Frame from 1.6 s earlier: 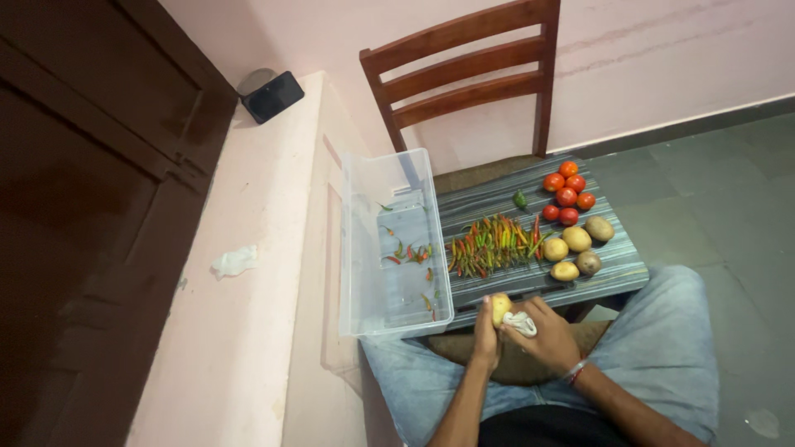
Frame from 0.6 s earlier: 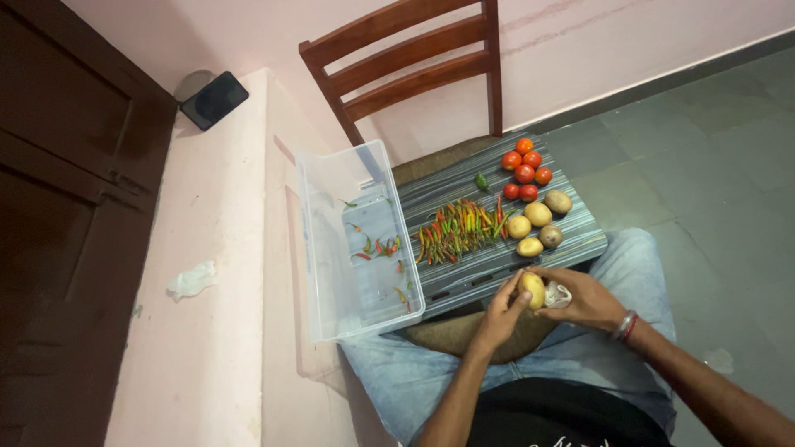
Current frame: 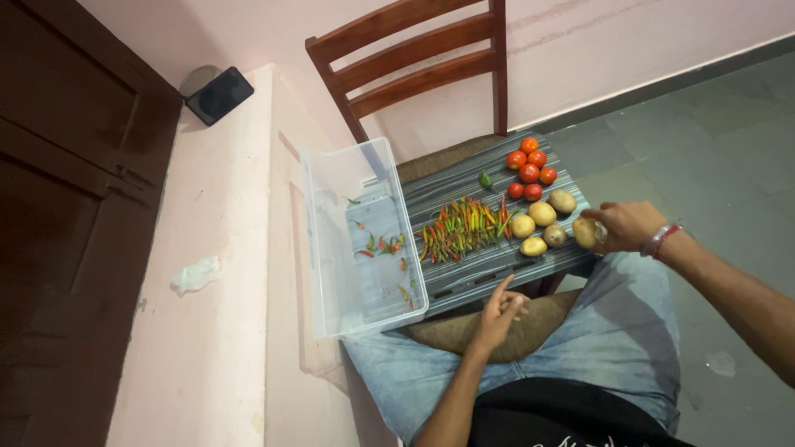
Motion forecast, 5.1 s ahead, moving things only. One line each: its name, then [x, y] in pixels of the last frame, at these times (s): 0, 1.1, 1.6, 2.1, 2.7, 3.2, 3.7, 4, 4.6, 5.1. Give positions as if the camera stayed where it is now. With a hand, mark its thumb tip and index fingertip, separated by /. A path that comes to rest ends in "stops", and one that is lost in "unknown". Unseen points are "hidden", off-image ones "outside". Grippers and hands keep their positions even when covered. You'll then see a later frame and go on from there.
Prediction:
brownish potato: [562, 201] [559, 201] [558, 202] [535, 214] [480, 298] [480, 301] [481, 303] [481, 304] [472, 300] [468, 300]
crumpled white wipe: [600, 231] [568, 191] [567, 193] [555, 214] [498, 299] [491, 296] [488, 305] [498, 292] [489, 305] [492, 300]
left hand: [519, 300]/[511, 276] [523, 307]/[521, 290] [522, 308]/[522, 293] [501, 289]/[506, 279] [470, 284]/[484, 286] [469, 284]/[487, 281] [465, 283]/[485, 286] [469, 288]/[485, 289] [454, 284]/[477, 286] [452, 283]/[471, 285]
right hand: [596, 250]/[584, 216] [561, 216]/[573, 202] [560, 212]/[575, 199] [540, 230]/[547, 203] [491, 301]/[496, 283] [480, 299]/[479, 288] [479, 309]/[476, 294] [487, 292]/[487, 281] [480, 311]/[477, 294] [482, 302]/[482, 287]

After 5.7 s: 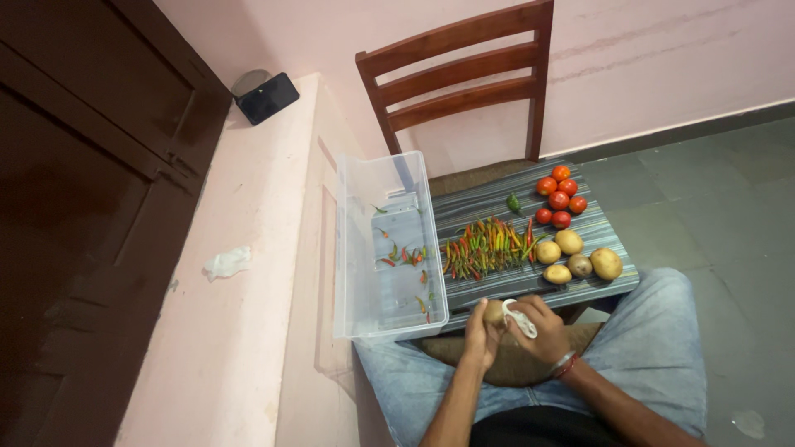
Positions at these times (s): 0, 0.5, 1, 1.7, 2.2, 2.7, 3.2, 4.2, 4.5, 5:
crumpled white wipe: [520, 320] [509, 326] [513, 323] [509, 330] [514, 328] [519, 319] [517, 317] [515, 321] [505, 340] [507, 340]
left hand: [480, 299]/[495, 302] [485, 303]/[508, 311] [494, 306]/[512, 313] [490, 302]/[510, 314] [490, 305]/[508, 315] [483, 303]/[502, 309] stops
right hand: [509, 319]/[511, 305] [498, 329]/[498, 310] [505, 327]/[505, 309] [501, 333]/[499, 316] [506, 332]/[504, 314] [508, 323]/[508, 306] [508, 321]/[508, 304] [504, 326]/[505, 308] [498, 346]/[494, 327] [499, 347]/[496, 327]

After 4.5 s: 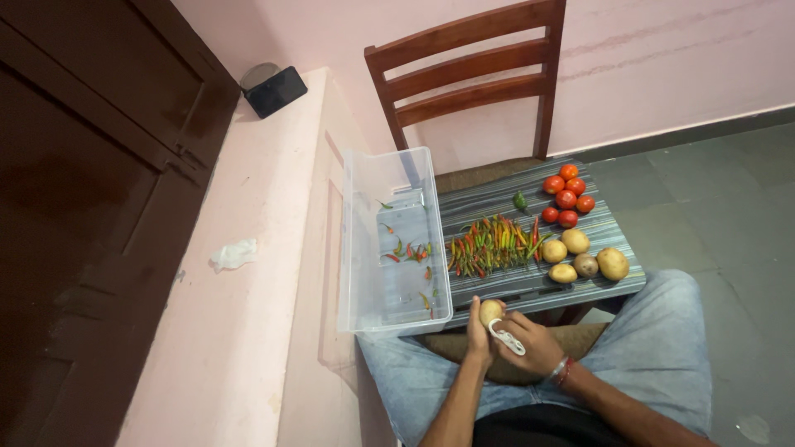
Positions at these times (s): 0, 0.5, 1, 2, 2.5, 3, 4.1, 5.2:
brownish potato: [491, 312] [491, 313] [492, 311] [499, 312] [510, 319] [551, 261] [596, 233] hidden
crumpled white wipe: [507, 338] [509, 338] [511, 334] [515, 329] [528, 330] [572, 272] [608, 221] [574, 230]
left hand: [474, 296]/[500, 305] [473, 297]/[500, 305] [474, 297]/[500, 306] [485, 299]/[508, 308] [497, 302]/[518, 304] [500, 303]/[517, 292] [491, 299]/[514, 294] [497, 299]/[517, 299]
right hand: [500, 343]/[496, 324] [501, 344]/[498, 324] [503, 341]/[503, 323] [507, 331]/[508, 313] [517, 342]/[513, 301] [559, 285]/[566, 252] [604, 235]/[595, 220] [573, 255]/[582, 235]

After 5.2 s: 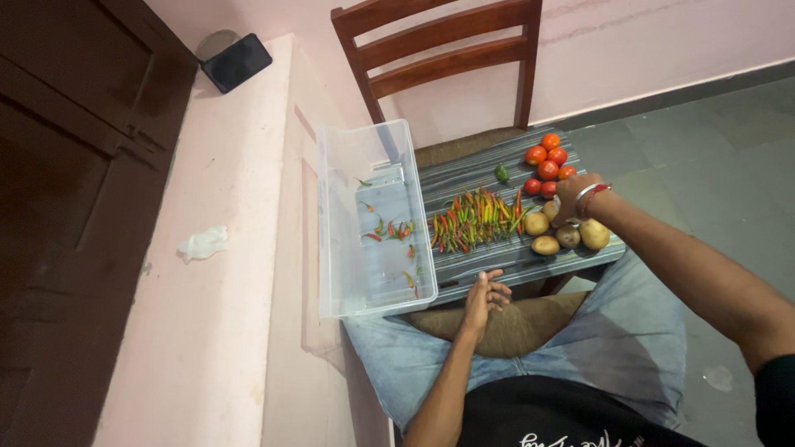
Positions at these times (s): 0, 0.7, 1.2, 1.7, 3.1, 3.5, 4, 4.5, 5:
small yellow potato: [553, 210] [550, 204] [510, 242] [479, 286] hidden [470, 285] hidden hidden hidden
crumpled white wipe: [556, 202] [540, 222] [525, 239] [498, 297] stops
left hand: [481, 274]/[501, 273] [479, 275]/[500, 273] [475, 273]/[495, 269] [464, 272]/[487, 272] [470, 274]/[488, 278] [483, 278]/[484, 277] [477, 270]/[494, 275] [479, 271]/[499, 279] [471, 274]/[493, 280]
right hand: [555, 227]/[564, 207] [554, 212]/[568, 199] [513, 261]/[528, 240] [486, 306]/[491, 280] [488, 293]/[497, 277] [493, 298]/[500, 282] [490, 308]/[498, 289] stops

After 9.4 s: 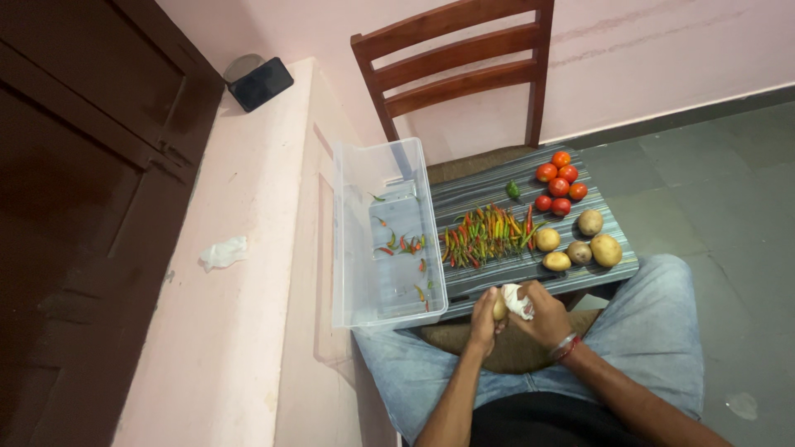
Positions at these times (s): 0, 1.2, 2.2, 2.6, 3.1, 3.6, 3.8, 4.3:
small yellow potato: [499, 307] [493, 298] [491, 297] [493, 303] [487, 300] stops
crumpled white wipe: [517, 300] [503, 323] [503, 318] [517, 303] [502, 321] [510, 314] [499, 328] [511, 309]
left hand: [490, 290]/[505, 294] [481, 288]/[502, 294] [477, 286]/[498, 289] [480, 289]/[499, 294] [472, 287]/[494, 288] [470, 286]/[492, 288] stops
right hand: [508, 311]/[520, 295] [498, 335]/[507, 318] [498, 330]/[509, 312] [509, 313]/[521, 295] [499, 334]/[507, 315] [502, 325]/[513, 307] [497, 340]/[503, 322] [505, 321]/[514, 302]

